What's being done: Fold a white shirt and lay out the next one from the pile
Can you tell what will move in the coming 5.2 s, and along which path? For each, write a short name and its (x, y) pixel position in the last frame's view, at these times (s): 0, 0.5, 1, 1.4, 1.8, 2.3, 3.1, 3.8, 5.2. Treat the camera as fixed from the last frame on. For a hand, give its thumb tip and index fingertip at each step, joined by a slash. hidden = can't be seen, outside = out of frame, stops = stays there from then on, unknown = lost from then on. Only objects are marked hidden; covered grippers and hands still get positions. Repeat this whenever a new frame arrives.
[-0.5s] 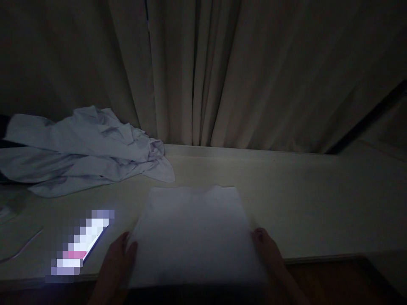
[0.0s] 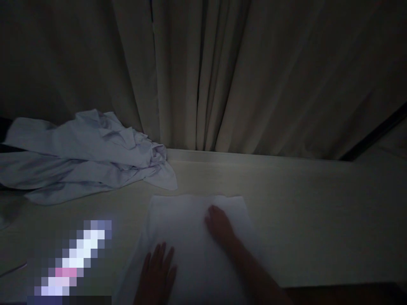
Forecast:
folded white shirt: (198, 252) (198, 252) (197, 248) (197, 252) (197, 253) (198, 250) (200, 252) (203, 245) (202, 230)
left hand: (170, 269)/(174, 250) (171, 268)/(174, 247) (171, 266)/(175, 247) (171, 267)/(175, 246) (172, 267)/(175, 246) (189, 211)/(189, 203) (187, 222)/(188, 223) (197, 198)/(199, 193) (162, 181)/(160, 182)
right hand: (208, 218)/(210, 209) (204, 219)/(213, 205) (219, 201)/(217, 195) (219, 220)/(216, 221) (211, 232)/(209, 226) (215, 224)/(212, 226) (214, 221)/(216, 217) (221, 200)/(217, 194) (250, 186)/(250, 186)

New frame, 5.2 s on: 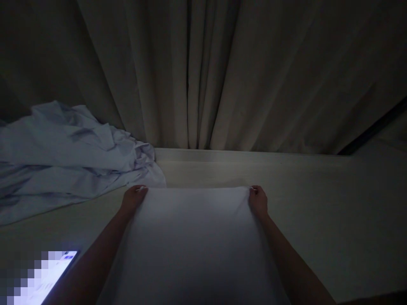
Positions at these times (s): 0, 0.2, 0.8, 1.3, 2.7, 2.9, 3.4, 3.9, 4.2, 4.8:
folded white shirt: (196, 247) (196, 244) (194, 247) (194, 247) (193, 257) (192, 262) (192, 264) (193, 258) (192, 266) (192, 267)
right hand: (251, 190)/(250, 188) (248, 190)/(247, 189) (204, 210)/(208, 199) (201, 208)/(205, 196) (287, 299)/(282, 288) (291, 300)/(286, 299) outside outside outside (287, 297)/outside

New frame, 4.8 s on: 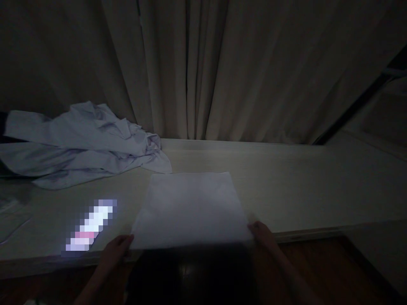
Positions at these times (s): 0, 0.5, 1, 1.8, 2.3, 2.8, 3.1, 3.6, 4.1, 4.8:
left hand: (132, 234)/(131, 240) (142, 211)/(143, 214) (147, 199)/(147, 202) (157, 173)/(156, 177) unknown
right hand: (250, 224)/(252, 229) (241, 204)/(241, 209) (236, 193)/(238, 199) (228, 172)/(229, 175) (228, 171)/(228, 175) (228, 167)/(227, 172) (221, 169)/(224, 165) (216, 172)/(220, 167) (207, 186)/(210, 178) (218, 186)/(221, 178)

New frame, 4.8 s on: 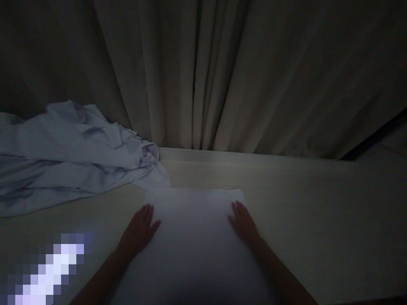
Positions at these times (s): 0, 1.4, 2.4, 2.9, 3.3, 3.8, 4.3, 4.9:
left hand: (158, 223)/(152, 208) (141, 296)/(139, 270) (179, 280)/(174, 256) (188, 283)/(179, 255) (190, 289)/(179, 257) (188, 295)/(178, 262) (188, 295)/(178, 263) (191, 291)/(179, 259)
right hand: (230, 216)/(233, 204) (237, 280)/(240, 255) (205, 278)/(210, 250) (200, 281)/(207, 250) (199, 283)/(207, 250) (202, 283)/(206, 254) (203, 285)/(206, 255) (199, 285)/(205, 255)

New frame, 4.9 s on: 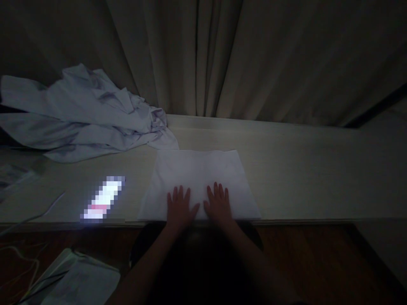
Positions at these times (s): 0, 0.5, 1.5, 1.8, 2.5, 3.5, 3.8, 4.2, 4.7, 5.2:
left hand: (198, 204)/(189, 189) (197, 200)/(191, 187) (168, 200)/(163, 188) (169, 198)/(163, 189) (173, 182)/(167, 172) (177, 162)/(171, 154) (176, 158)/(171, 152) (163, 148)/(161, 152) (163, 146)/(162, 148) unknown
right hand: (203, 202)/(207, 187) (201, 200)/(205, 187) (231, 198)/(237, 187) (231, 197)/(237, 186) (229, 177)/(234, 169) (225, 159)/(232, 153) (228, 155)/(233, 151) (241, 150)/(240, 153) (244, 152)/(243, 154) (240, 148)/(241, 147)

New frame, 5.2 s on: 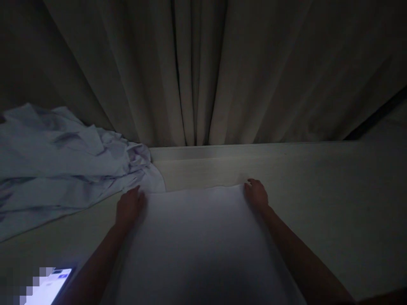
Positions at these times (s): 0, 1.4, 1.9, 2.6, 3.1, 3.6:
folded white shirt: (196, 247) (197, 272) (197, 272) (197, 272) (197, 272) (200, 274)
right hand: (245, 185)/(246, 181) outside/(281, 288) outside outside outside outside

